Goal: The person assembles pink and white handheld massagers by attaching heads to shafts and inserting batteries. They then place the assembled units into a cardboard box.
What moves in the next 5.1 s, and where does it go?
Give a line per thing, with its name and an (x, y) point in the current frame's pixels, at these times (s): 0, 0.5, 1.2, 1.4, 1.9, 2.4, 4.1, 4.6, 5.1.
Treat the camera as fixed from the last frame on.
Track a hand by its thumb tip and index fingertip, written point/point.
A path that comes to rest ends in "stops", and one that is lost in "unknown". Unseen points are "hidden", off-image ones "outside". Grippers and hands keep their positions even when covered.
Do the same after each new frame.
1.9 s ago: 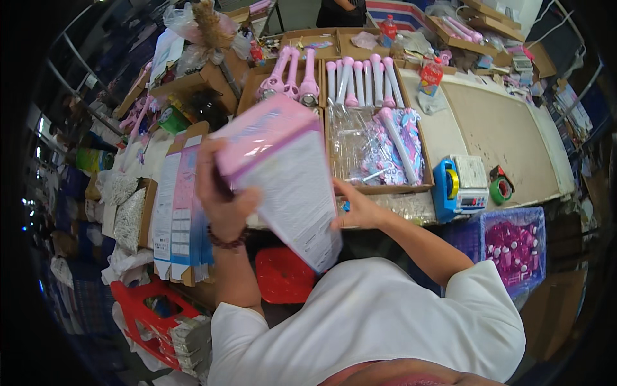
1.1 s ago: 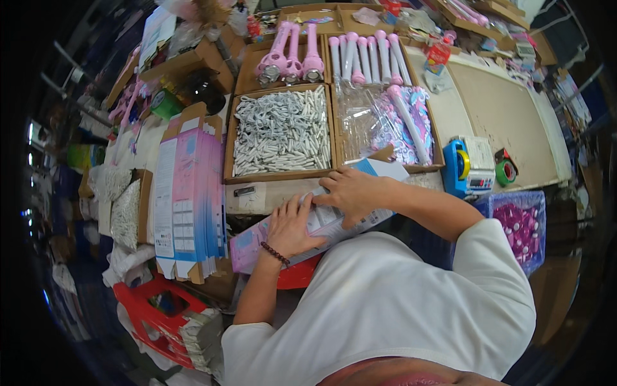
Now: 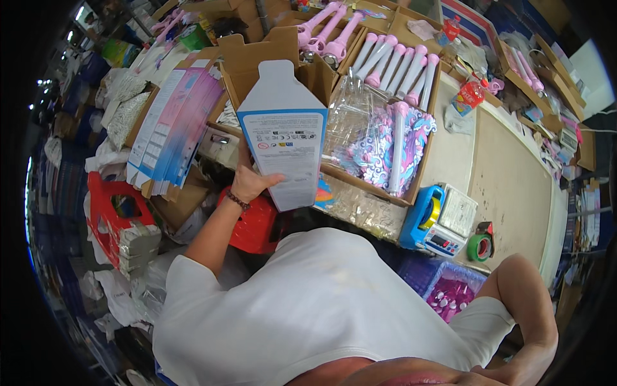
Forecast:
pink and blue cardboard toy box: (282, 140) (305, 134) (292, 135) (292, 142) (254, 103) (218, 116) (317, 148) (411, 221) (415, 217)
pink wand with round head: (310, 26) (310, 26) (310, 26) (310, 26) (310, 26) (310, 26) (495, 91) hidden hidden
left hand: (282, 178)/(255, 131) (281, 170)/(246, 94) (269, 186)/(232, 90) (269, 197)/(247, 89) (245, 171)/(227, 93) (169, 124)/(188, 95) (314, 154)/(326, 85) (409, 216)/(432, 131) (392, 213)/(425, 148)
right hand: outside outside outside outside (304, 139)/(297, 67) (304, 36)/(318, 46) unknown

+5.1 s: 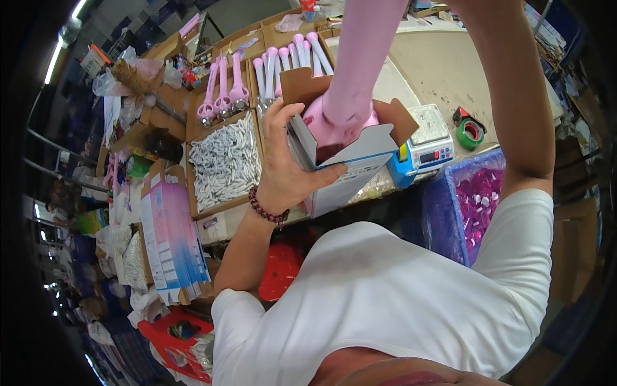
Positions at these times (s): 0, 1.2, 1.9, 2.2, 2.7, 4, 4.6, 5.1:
pink and blue cardboard toy box: (342, 154) (293, 201) (302, 217) (312, 215) (385, 212) (416, 186) (372, 194) (365, 220)
pink wand with round head: hidden hidden hidden (326, 197) (409, 196) (438, 168) hidden hidden
bottle of magenta liquid: hidden hidden hidden hidden hidden (517, 161) (388, 209) hidden
left hand: (330, 168)/(294, 107) (318, 267)/(269, 201) (310, 274)/(273, 209) (316, 264)/(280, 206) (352, 241)/(307, 169) (425, 238)/(395, 176) (399, 232)/(363, 186) (400, 252)/(369, 198)

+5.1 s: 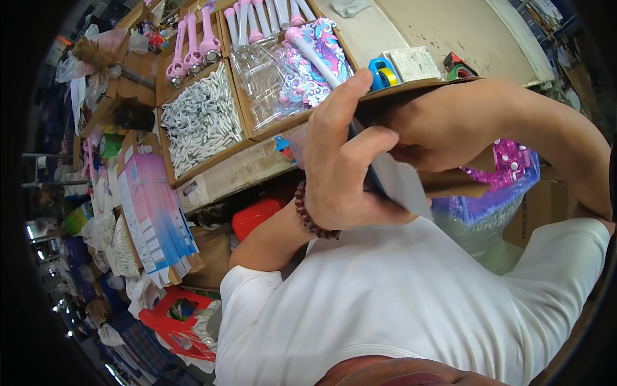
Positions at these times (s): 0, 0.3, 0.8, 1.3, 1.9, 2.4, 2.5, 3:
pink and blue cardboard toy box: (381, 154) (368, 154) (328, 142) (283, 161) (258, 133) (258, 154) stops
pink wand with round head: hidden hidden hidden (306, 133) (295, 113) (289, 131) (288, 134) (283, 136)
bottle of magenta liquid: hidden hidden hidden (269, 146) (287, 132) (282, 146) stops
white tube with pink cap: (314, 58) (314, 58) (314, 58) (316, 60) (308, 23) (324, 22) (328, 24) outside
left hand: (420, 196)/(391, 123) (435, 195)/(428, 138) (369, 197)/(321, 138) (293, 232)/(230, 187) (224, 175)/(184, 142) (256, 212)/(200, 182) (256, 217)/(201, 186) (233, 205)/(191, 178)
right hand: (405, 166)/(389, 156) (407, 157)/(382, 136) (395, 166)/(380, 143) (323, 73)/(336, 63) (301, 32)/(300, 19) outside outside outside

